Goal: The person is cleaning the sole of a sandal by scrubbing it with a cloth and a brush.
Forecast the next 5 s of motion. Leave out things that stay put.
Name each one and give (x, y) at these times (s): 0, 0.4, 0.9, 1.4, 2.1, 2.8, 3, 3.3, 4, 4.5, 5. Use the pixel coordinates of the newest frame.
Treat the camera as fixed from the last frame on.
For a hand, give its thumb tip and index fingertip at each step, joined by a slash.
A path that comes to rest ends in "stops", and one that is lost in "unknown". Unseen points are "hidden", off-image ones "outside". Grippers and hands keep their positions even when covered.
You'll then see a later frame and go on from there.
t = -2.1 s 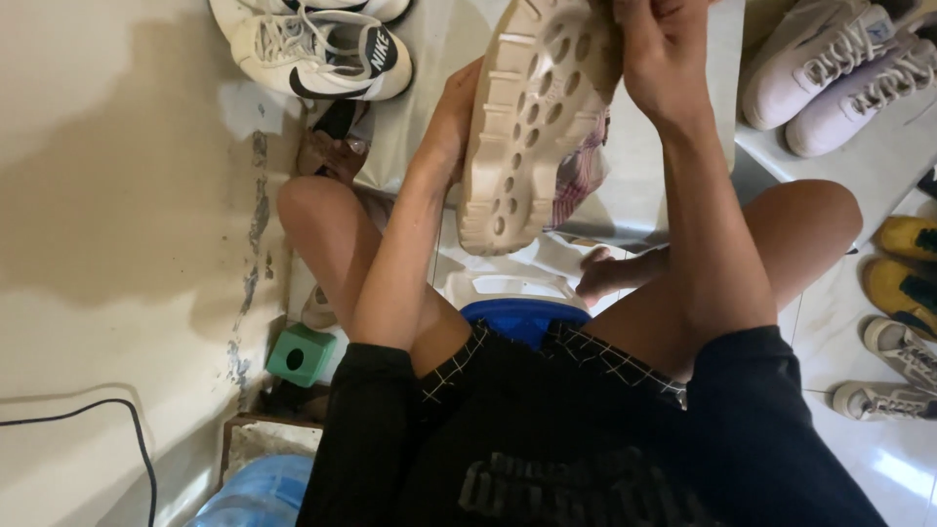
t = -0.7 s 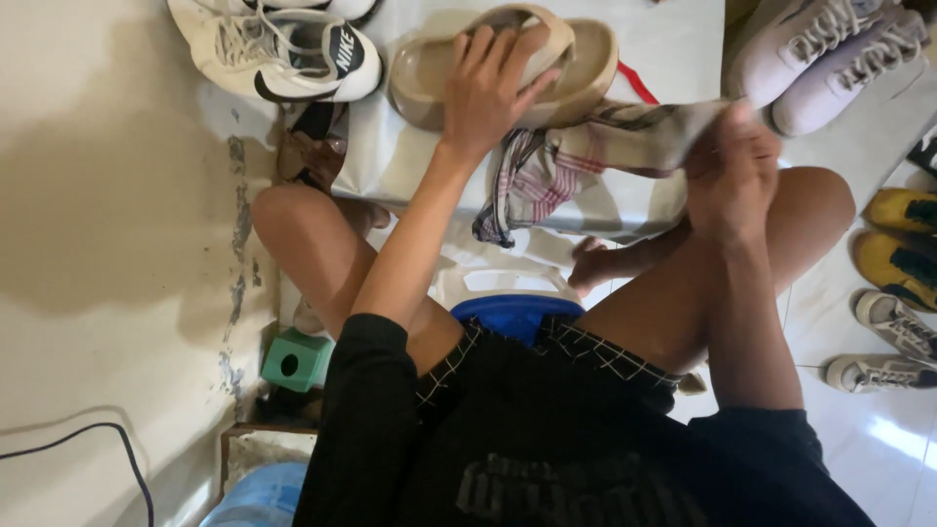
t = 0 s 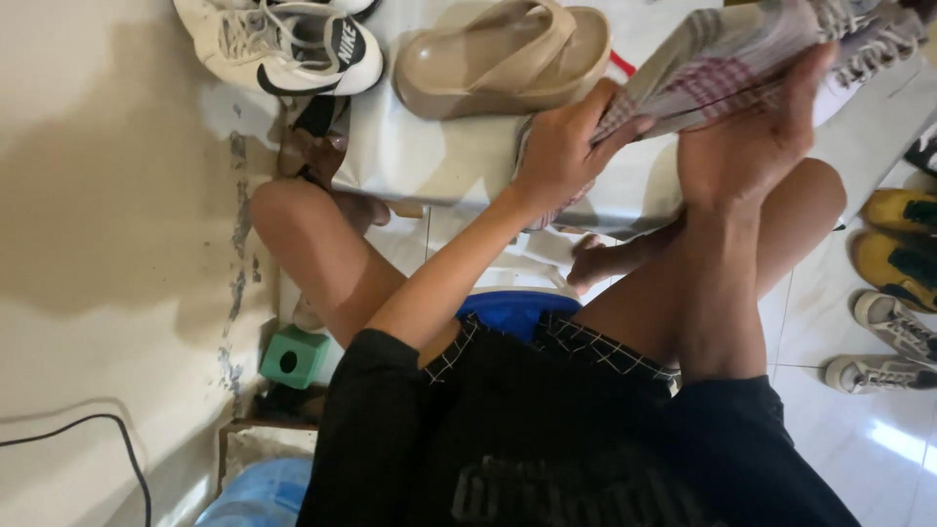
beige sandal: (502, 62) (502, 62) (506, 42) (507, 48) (516, 50) stops
plaid cloth: (703, 76) (633, 83) (527, 127) (526, 127) (553, 152) (537, 150) (528, 152) (528, 156) (533, 157) (545, 139) (537, 154)
left hand: (642, 125)/(628, 102) (562, 126)/(562, 77) (485, 91)/(483, 62) (480, 111)/(483, 93) (560, 99)/(542, 44) (531, 104)/outside (522, 103)/(478, 1) (521, 99)/(484, 16) (524, 98)/(470, 12) (520, 98)/(480, 26) (521, 100)/(473, 24)
right hand: (832, 50)/(772, 5) (808, 38)/(782, 24) (527, 71)/(538, 59) (498, 168)/(507, 126) (602, 51)/(605, 45) (589, 94)/(571, 94) (553, 107)/(557, 97) (520, 104)/(535, 52) (544, 88)/(531, 57) (578, 70)/(579, 12) (581, 102)/(575, 82)

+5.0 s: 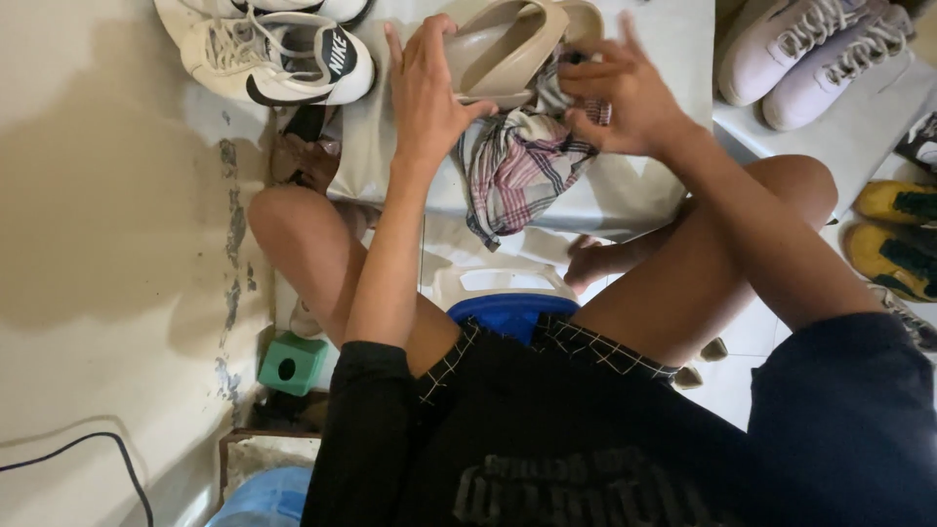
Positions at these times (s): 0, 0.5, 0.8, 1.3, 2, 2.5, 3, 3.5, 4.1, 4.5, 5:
beige sandal: (501, 53) (504, 48) (505, 46) (506, 48) (511, 48) (509, 45) (503, 47) (489, 47) (486, 56) (486, 56) (476, 54)
plaid cloth: (527, 161) (520, 165) (523, 160) (536, 147) (543, 150) (535, 155) (532, 159) (535, 156) (571, 122) (583, 102) (525, 148)
left hand: (509, 106)/(457, 32) (511, 104)/(460, 37) (506, 103)/(456, 34) (510, 103)/(457, 38) (512, 97)/(456, 32) (512, 99)/(457, 32) (507, 77)/(442, 29) (468, 112)/(418, 36) (587, 136)/(567, 95) (551, 137)/(551, 79) (480, 133)/(428, 66)
right hand: (570, 109)/(563, 88) (522, 107)/(546, 68) (550, 83)/(575, 84) (576, 58)/(589, 61) (632, 52)/(645, 88) (565, 57)/(561, 57) (568, 100)/(581, 93) (566, 109)/(584, 105) (633, 51)/(633, 73) (714, 8)/(687, 15) (527, 31)/(518, 27)

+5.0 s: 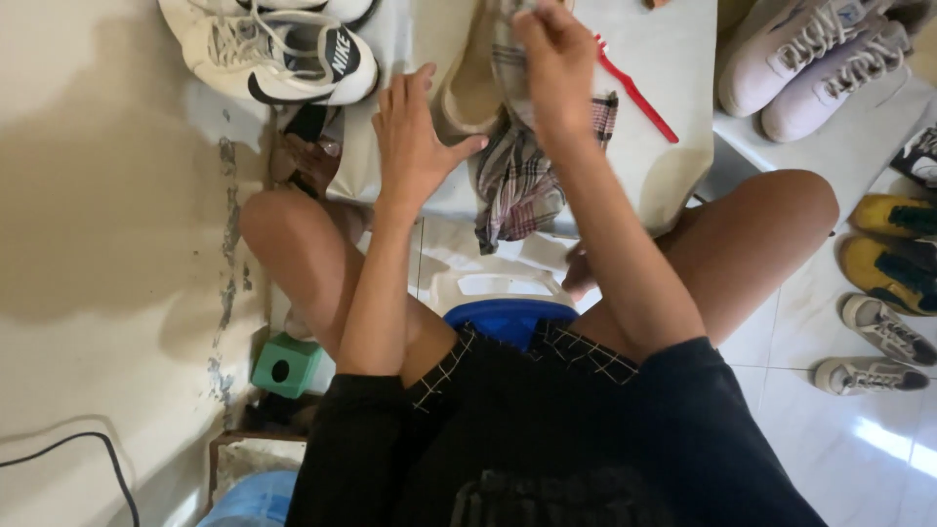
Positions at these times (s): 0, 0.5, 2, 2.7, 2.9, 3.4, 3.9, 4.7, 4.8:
beige sandal: (483, 59) (503, 46) (465, 94) (470, 80) (457, 68) (490, 64) (498, 103) (495, 100) (492, 98)
plaid cloth: (530, 154) (535, 133) (556, 146) (547, 168) (545, 164) (552, 167) (576, 144) (561, 159) (559, 165)
left hand: (485, 137)/(435, 69) (425, 118)/(425, 61) (410, 69)/(407, 56) (506, 138)/(520, 116) (520, 132)/(503, 87) (512, 100)/(479, 64) (495, 55)/outside (479, 35)/(452, 8) (476, 35)/(452, 5)
right hand: (535, 37)/(526, 34) (453, 139)/(443, 130) (488, 180)/(488, 168) (541, 63)/(536, 61) (520, 63)/(505, 48) (511, 123)/(531, 93) outside/(676, 15) (526, 47)/(528, 27) (519, 68)/(520, 52)

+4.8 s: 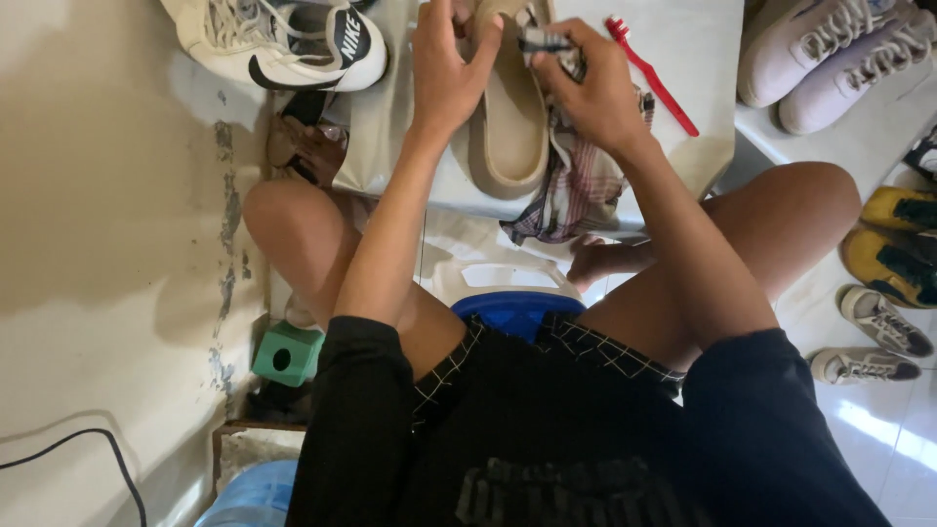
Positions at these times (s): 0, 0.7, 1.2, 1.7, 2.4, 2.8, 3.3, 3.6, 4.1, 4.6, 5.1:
plaid cloth: (578, 161) (595, 139) (570, 145) (581, 177) (575, 186) (580, 182) (580, 181) (586, 179) (581, 184) (584, 186) (601, 159)
left hand: (495, 20)/outside (492, 6)/outside outside (494, 7)/outside (487, 2)/outside (491, 6)/outside (492, 4)/outside (496, 3)/outside (493, 5)/outside (488, 18)/(453, 13) (471, 9)/outside
right hand: (540, 57)/(541, 39) (647, 41)/(636, 58) (576, 69)/(571, 76) (522, 79)/(512, 44) (532, 103)/(525, 91) (505, 64)/(498, 24) (522, 102)/(509, 54) (520, 66)/(514, 45) (521, 75)/(509, 36) (528, 78)/(533, 50) (536, 136)/(535, 121)

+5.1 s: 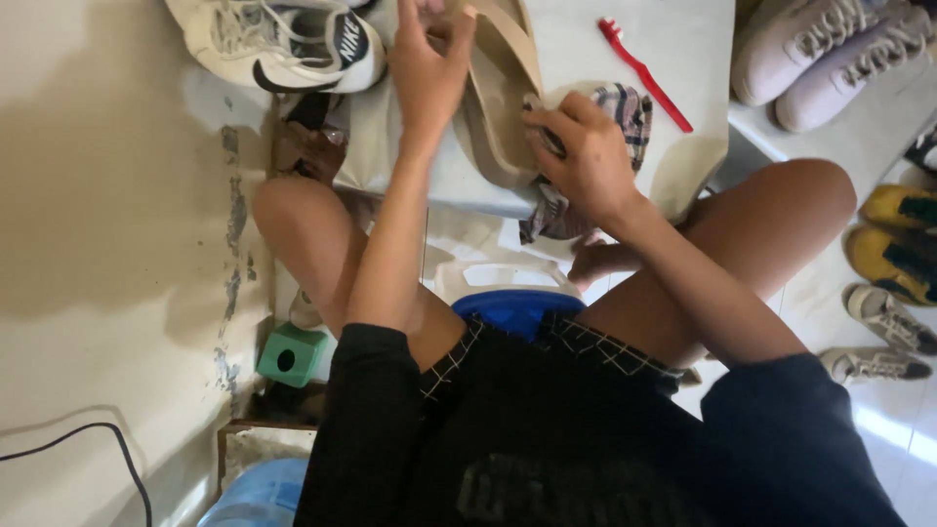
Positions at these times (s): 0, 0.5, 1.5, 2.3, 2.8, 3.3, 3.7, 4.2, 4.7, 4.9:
beige sandal: (498, 85) (503, 75) (498, 81) (493, 84) (496, 89) (494, 93) (477, 91) (483, 86) (498, 93) (504, 93)
plaid cloth: (593, 154) (597, 138) (571, 157) (571, 173) (576, 171) (580, 169) (584, 161) stops
left hand: (465, 10)/outside (471, 29)/(457, 18) (470, 35)/(458, 26) (469, 39)/(457, 31) (468, 39)/(460, 35) (471, 25)/(447, 32) (468, 25)/(446, 31) (477, 19)/(450, 26) (497, 29)/(465, 31) (526, 23)/(472, 32)
right hand: (529, 131)/(528, 117) (494, 115)/(474, 38) (509, 0)/(514, 2) (520, 102)/(509, 78) (545, 168)/(537, 164) (558, 109)/(556, 82) (489, 87)/(479, 44) (494, 92)/(486, 62) (568, 157)/(544, 154) (532, 176)/(535, 131)

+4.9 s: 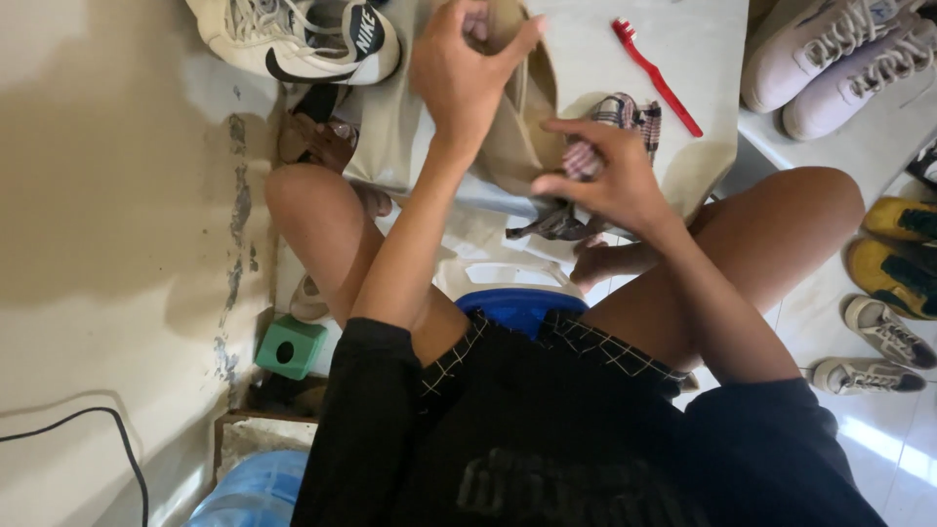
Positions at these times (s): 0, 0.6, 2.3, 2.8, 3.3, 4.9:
beige sandal: (518, 91) (534, 78) (534, 53) (537, 67) (533, 52) (535, 79)
plaid cloth: (593, 158) (599, 153) hidden (579, 141) (583, 137) (599, 155)
left hand: (543, 21)/(489, 30) (424, 9)/(420, 3) (554, 60)/outside (549, 66)/outside (513, 33)/outside (501, 38)/outside

